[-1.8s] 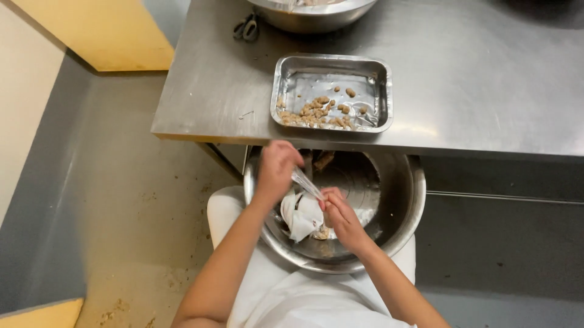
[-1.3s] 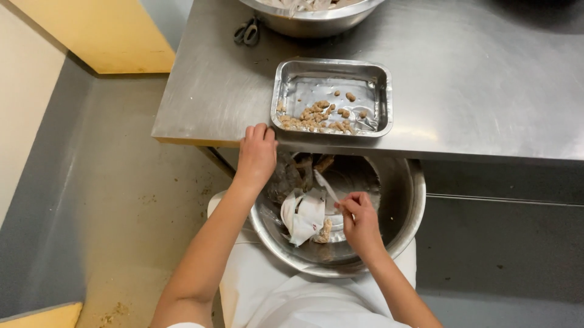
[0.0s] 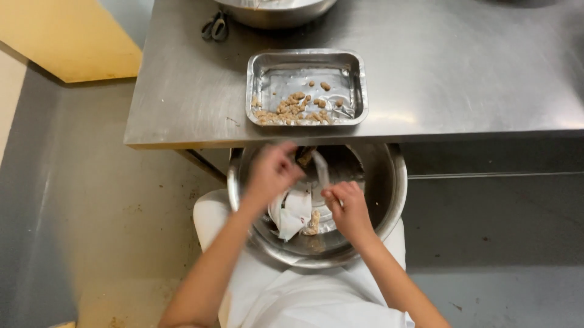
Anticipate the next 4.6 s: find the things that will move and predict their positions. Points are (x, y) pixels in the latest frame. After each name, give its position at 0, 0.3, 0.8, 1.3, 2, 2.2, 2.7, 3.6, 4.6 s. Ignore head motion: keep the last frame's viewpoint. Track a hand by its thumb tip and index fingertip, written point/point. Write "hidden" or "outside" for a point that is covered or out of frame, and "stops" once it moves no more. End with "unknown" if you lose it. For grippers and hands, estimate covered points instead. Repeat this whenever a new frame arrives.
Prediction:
small sausage in clear casing: (328, 191) (324, 184) (319, 205) (320, 217) (316, 236) (324, 223) (320, 221) hidden hidden
white cloth with blue and red print: (291, 212) (291, 212) (291, 212) (291, 212) (291, 212) (291, 212) (311, 232) (285, 223) (285, 223)
left hand: (285, 152)/(285, 148) (330, 200)/(337, 210) (318, 204)/(317, 201) (316, 216)/(317, 213) (314, 224)/(315, 221) (322, 210)/(322, 210) (321, 212)/(318, 208) (272, 113)/(268, 80) (300, 165)/(307, 180)
right hand: (325, 192)/(323, 198) (340, 175)/(335, 176) (320, 201)/(320, 201) (321, 213)/(318, 212) (318, 225)/(316, 223) (325, 216)/(321, 217) (321, 218)/(316, 220) (297, 173)/(295, 168) (306, 198)/(301, 204)

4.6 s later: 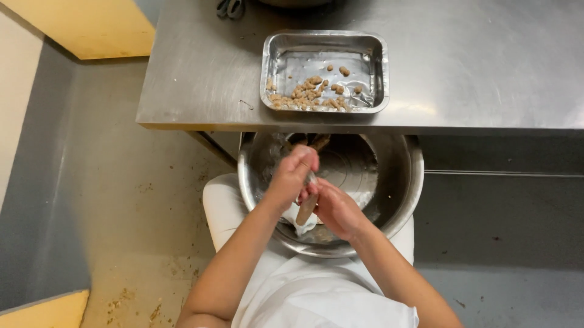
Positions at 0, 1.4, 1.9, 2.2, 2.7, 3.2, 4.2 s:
small sausage in clear casing: (307, 208) (330, 195) (333, 208) (332, 190) (324, 207) (330, 213) (328, 232)
thin metal pin: (245, 104) hidden (236, 88) (233, 102) stops
left hand: (313, 152)/(319, 168) (324, 176)/(320, 183) (235, 95)/(237, 89) (333, 181)/(331, 187) (326, 187)/(325, 198) (326, 209)/(328, 205) (331, 219)/(333, 215)
right hand: (317, 187)/(312, 192) (344, 177)/(343, 186) (337, 191)/(332, 197) (332, 188)/(334, 191) (334, 192)/(334, 192) (331, 208)/(331, 206) (333, 222)/(328, 223)

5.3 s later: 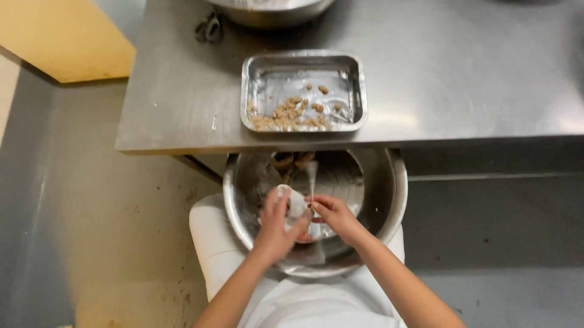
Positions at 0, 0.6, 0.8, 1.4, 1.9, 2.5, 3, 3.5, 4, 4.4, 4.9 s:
small sausage in clear casing: (305, 159) (316, 172) (341, 196) (360, 219) (335, 227) (314, 231) (329, 213) (321, 210) (325, 214) (317, 217) (319, 216)
white cloth with blue and red print: (290, 206) (287, 201) (290, 206) (299, 200) (280, 235) stops
thin metal pin: (214, 122) (214, 122) (214, 122) (214, 122) (214, 122) (214, 122) (219, 165) (332, 200) (221, 113) (221, 118) (221, 118)
left hand: (306, 221)/(287, 192) (311, 221)/(316, 221) (327, 240)/(327, 230) (305, 229)/(305, 225) (339, 208)/(348, 199) (256, 144)/(257, 150) (221, 149)/(223, 142) (328, 201)/(333, 199) (221, 113)/(219, 112) (330, 189)/(338, 191) (300, 175)/(307, 188)
right hand: (313, 205)/(305, 199) (314, 170)/(317, 169) (341, 176)/(337, 181) (361, 200)/(351, 210) (330, 210)/(327, 223) (319, 229)/(318, 241) (330, 209)/(324, 212) (331, 193)/(329, 189) (329, 198)/(321, 204) (325, 202)/(315, 191) (317, 214)/(323, 218)

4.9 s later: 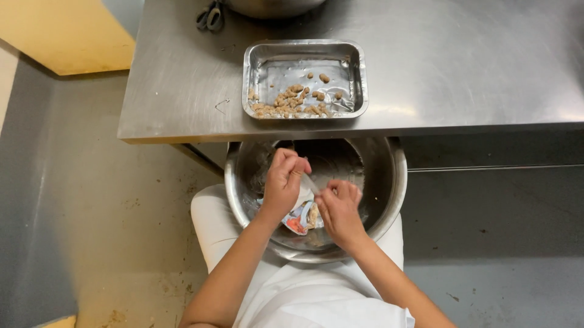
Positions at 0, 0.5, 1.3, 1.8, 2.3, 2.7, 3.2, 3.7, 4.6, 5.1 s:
small sausage in clear casing: (320, 200) (318, 207) (315, 223) (326, 217) (309, 195) (310, 191) (285, 85) hidden hidden hidden
small sausage in clear casing: hidden hidden hidden hidden hidden hidden hidden (312, 218) (321, 212) (315, 199)
white cloth with blue and red print: (299, 213) (299, 213) (299, 213) (299, 213) (308, 185) (277, 164) (276, 179) stops
thin metal pin: (223, 102) (223, 102) (223, 102) (223, 102) (223, 102) (223, 102) (223, 102) (223, 102) (223, 102) (302, 175)
left hand: (301, 160)/(308, 173) (312, 178)/(316, 193) (317, 209)/(316, 206) (317, 194)/(317, 193) (313, 184)/(310, 188) (302, 182)/(281, 156) (285, 118)/(266, 73) (315, 187)/(321, 192) (232, 116)/(219, 100) (296, 172)/(302, 171)
right hand: (317, 200)/(323, 204) (328, 194)/(328, 190) (320, 209)/(321, 201) (322, 203)/(315, 204) (311, 192)/(310, 196) (316, 177)/(310, 171) (307, 241)/(307, 241) (319, 209)/(319, 210) (322, 211)/(317, 218) (324, 181)/(323, 181)

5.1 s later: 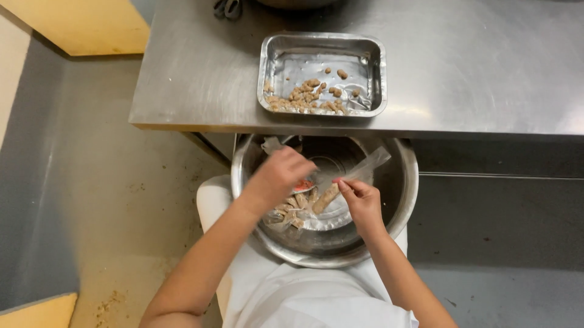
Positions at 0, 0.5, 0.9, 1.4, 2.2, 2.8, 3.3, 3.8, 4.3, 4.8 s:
small sausage in clear casing: (326, 198) (333, 204) (341, 191) (336, 203) (330, 210) (325, 226) (333, 217) (347, 196) (355, 188) hidden
white cloth with blue and red print: (294, 179) (294, 179) (294, 179) (294, 179) (294, 179) (294, 179) (291, 164) (357, 185) (353, 170) (351, 173)
thin metal pin: (315, 173) (267, 134) (231, 104) stops
left hand: (308, 169)/(315, 169) (286, 141)/(295, 144) (303, 147)/(305, 136) (322, 177)/(327, 190) (326, 203)/(325, 203) (321, 218)/(323, 215) (312, 184)/(312, 175) (353, 182)/(347, 188) (356, 205)/(358, 179) (295, 203)/(299, 175)
right hand: (337, 180)/(335, 179) (346, 182)/(340, 183) (338, 186)/(335, 194) (339, 185)/(336, 189) (329, 203)/(327, 202) (327, 223)/(325, 222) (333, 198)/(326, 198) (347, 195)/(344, 199) (367, 180)/(359, 173) (302, 191)/(300, 185)

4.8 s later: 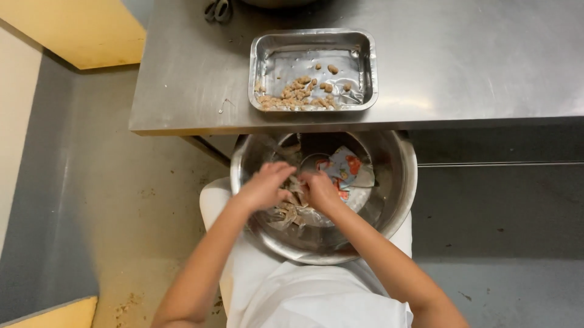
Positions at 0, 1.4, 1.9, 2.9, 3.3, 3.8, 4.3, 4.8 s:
small sausage in clear casing: hidden (322, 212) (321, 194) (328, 189) (334, 205) (337, 211) (372, 201) (382, 199)
thin metal pin: (222, 107) hidden hidden (242, 95) (233, 103) (233, 103) (233, 103) hidden
left hand: (291, 199)/(294, 172) (240, 107)/(228, 107) (261, 130)/(256, 128) (235, 102)/(235, 98) (334, 178)/(340, 174) (327, 200)/(338, 182) (326, 181)/(324, 170) (246, 129)/(254, 93)
right hand: (301, 188)/(299, 182) (317, 203)/(314, 211) (336, 182)/(332, 180) (347, 176)/(340, 183) (338, 180)/(333, 187) (331, 190)/(324, 197) (363, 195)/(359, 205) (374, 189)/(368, 192)

